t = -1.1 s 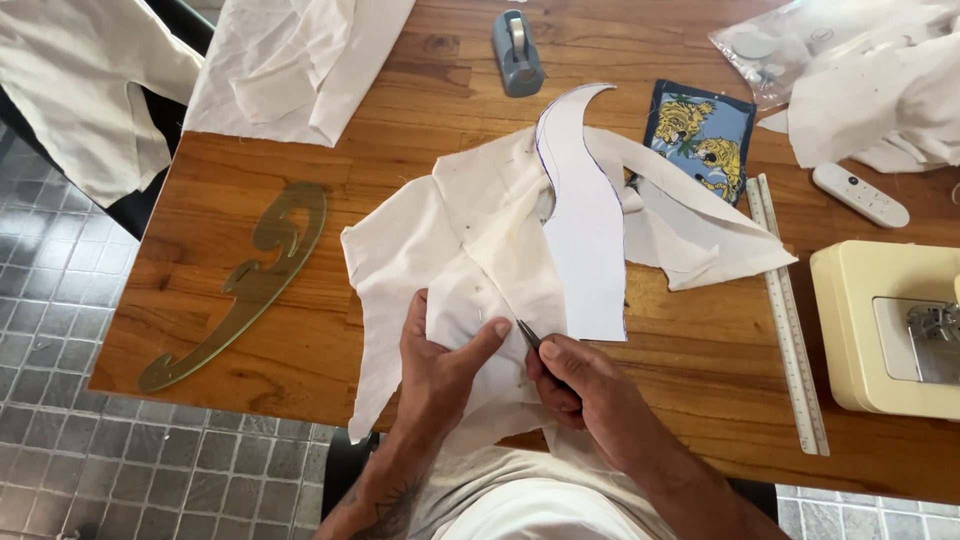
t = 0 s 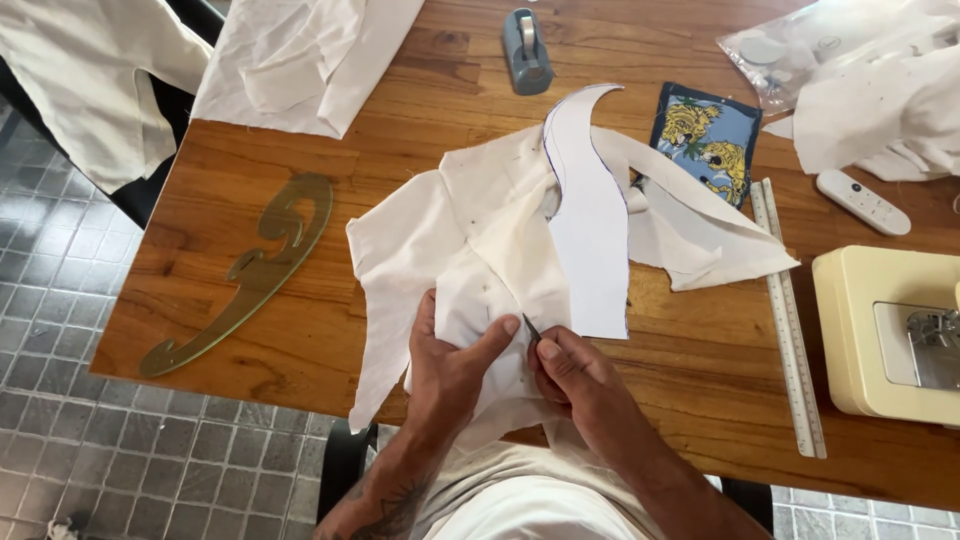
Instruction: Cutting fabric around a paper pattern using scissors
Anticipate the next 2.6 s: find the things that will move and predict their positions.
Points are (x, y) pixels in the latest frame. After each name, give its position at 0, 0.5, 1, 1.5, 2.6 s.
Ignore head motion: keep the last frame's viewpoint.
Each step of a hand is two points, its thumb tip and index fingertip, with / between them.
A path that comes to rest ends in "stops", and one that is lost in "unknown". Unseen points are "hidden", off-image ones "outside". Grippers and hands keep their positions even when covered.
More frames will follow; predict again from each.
small dark blue thread snips: (537, 336) (592, 293) (534, 281) (624, 177) (527, 357)
left hand: (516, 317)/(488, 289) (518, 324)/(474, 298) (530, 337)/(491, 307) (522, 338)/(486, 305) (490, 300)/(461, 288)
right hand: (541, 345)/(544, 381) (555, 298)/(566, 314) (503, 301)/(514, 300) (616, 187)/(604, 196) (508, 364)/(530, 365)

